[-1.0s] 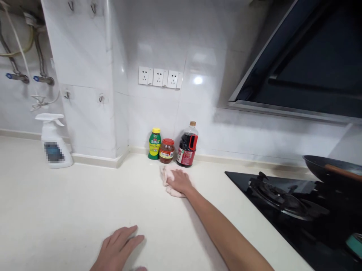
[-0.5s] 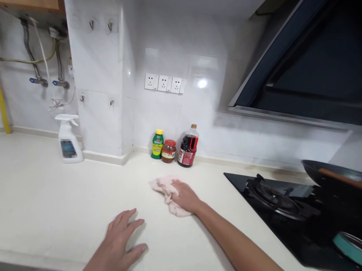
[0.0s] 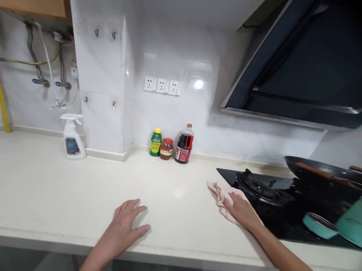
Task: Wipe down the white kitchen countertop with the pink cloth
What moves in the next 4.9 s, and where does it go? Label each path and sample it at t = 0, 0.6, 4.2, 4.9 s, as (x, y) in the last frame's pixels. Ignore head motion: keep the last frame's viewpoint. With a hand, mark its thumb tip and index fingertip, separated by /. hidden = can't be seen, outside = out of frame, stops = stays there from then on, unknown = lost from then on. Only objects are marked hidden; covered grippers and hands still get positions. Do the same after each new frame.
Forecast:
pink cloth: (227, 202) (160, 222) (113, 187) (191, 193)
left hand: (145, 226)/(146, 210) (142, 212)/(141, 198) (131, 213)/(130, 201) (129, 209)/(131, 204)
right hand: (226, 206)/(223, 201) (156, 232)/(151, 215) (110, 194)/(107, 183) (189, 190)/(188, 183)

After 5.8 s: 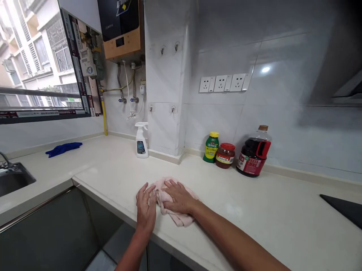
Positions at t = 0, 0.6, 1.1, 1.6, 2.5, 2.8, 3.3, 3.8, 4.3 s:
pink cloth: (171, 201) (185, 233) (267, 216) (258, 229) (234, 263) outside outside outside outside
left hand: (154, 192)/(156, 187) (159, 193)/(163, 194) (165, 197)/(165, 196) (172, 200)/(171, 199) (172, 198)/(167, 197) (172, 197)/(167, 196) (171, 197)/(167, 195) (173, 198)/(168, 196) (174, 199)/(168, 196)
right hand: (164, 207)/(161, 191) (181, 243)/(173, 218) (259, 210)/(258, 203) unknown

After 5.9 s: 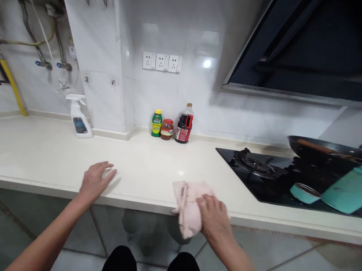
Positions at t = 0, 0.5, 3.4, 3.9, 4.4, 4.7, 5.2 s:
pink cloth: (192, 205) (172, 204) (81, 194) (56, 192) (111, 196) (147, 198) (176, 205)
left hand: (116, 173)/(116, 168) (176, 234)/(182, 196) (86, 214)/(89, 190) (64, 207)/(67, 185) (119, 214)/(124, 191) (161, 221)/(164, 195) (194, 225)/(197, 202)
right hand: (205, 209)/(196, 197) (197, 211)/(195, 189) unknown

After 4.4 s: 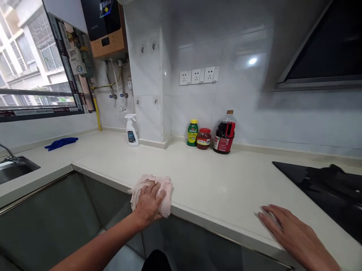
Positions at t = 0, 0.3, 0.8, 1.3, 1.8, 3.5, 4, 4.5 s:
pink cloth: (154, 194) (185, 204) (218, 218) (202, 209) (216, 215) (355, 259) outside outside
left hand: (160, 212)/(164, 193) (200, 232)/(203, 205) (243, 249)/(247, 222) (181, 183)/(181, 179) (183, 185)/(180, 183) (181, 186)/(181, 184) (182, 187)/(181, 184) (184, 188)/(182, 184)
right hand: (263, 218)/(261, 211) (268, 221)/(260, 214) (257, 235)/(253, 217) (188, 223)/(185, 198) (205, 221)/(205, 210) outside/(344, 253) outside outside

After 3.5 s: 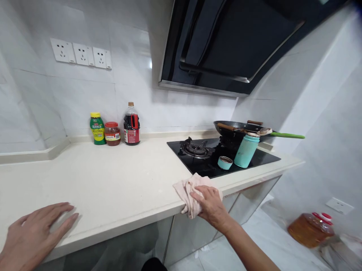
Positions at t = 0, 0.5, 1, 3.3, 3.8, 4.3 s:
pink cloth: (194, 193) (223, 184) (209, 197) (120, 156) (120, 160) (156, 157)
right hand: (194, 207)/(190, 194) (223, 197)/(220, 184) (212, 208)/(203, 192) (118, 161)/(118, 154) (125, 164)/(121, 161) (152, 161)/(151, 160)

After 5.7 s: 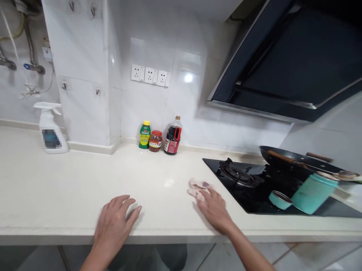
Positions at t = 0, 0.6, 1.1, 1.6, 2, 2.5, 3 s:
pink cloth: (199, 191) (171, 215) (239, 207) (240, 209) (191, 211) (175, 218) (279, 227)
right hand: (200, 200)/(199, 192) (181, 231)/(177, 220) (244, 197)/(239, 199) (237, 209)/(234, 197) (194, 223)/(191, 210) (178, 222)/(176, 216) (281, 220)/(279, 222)

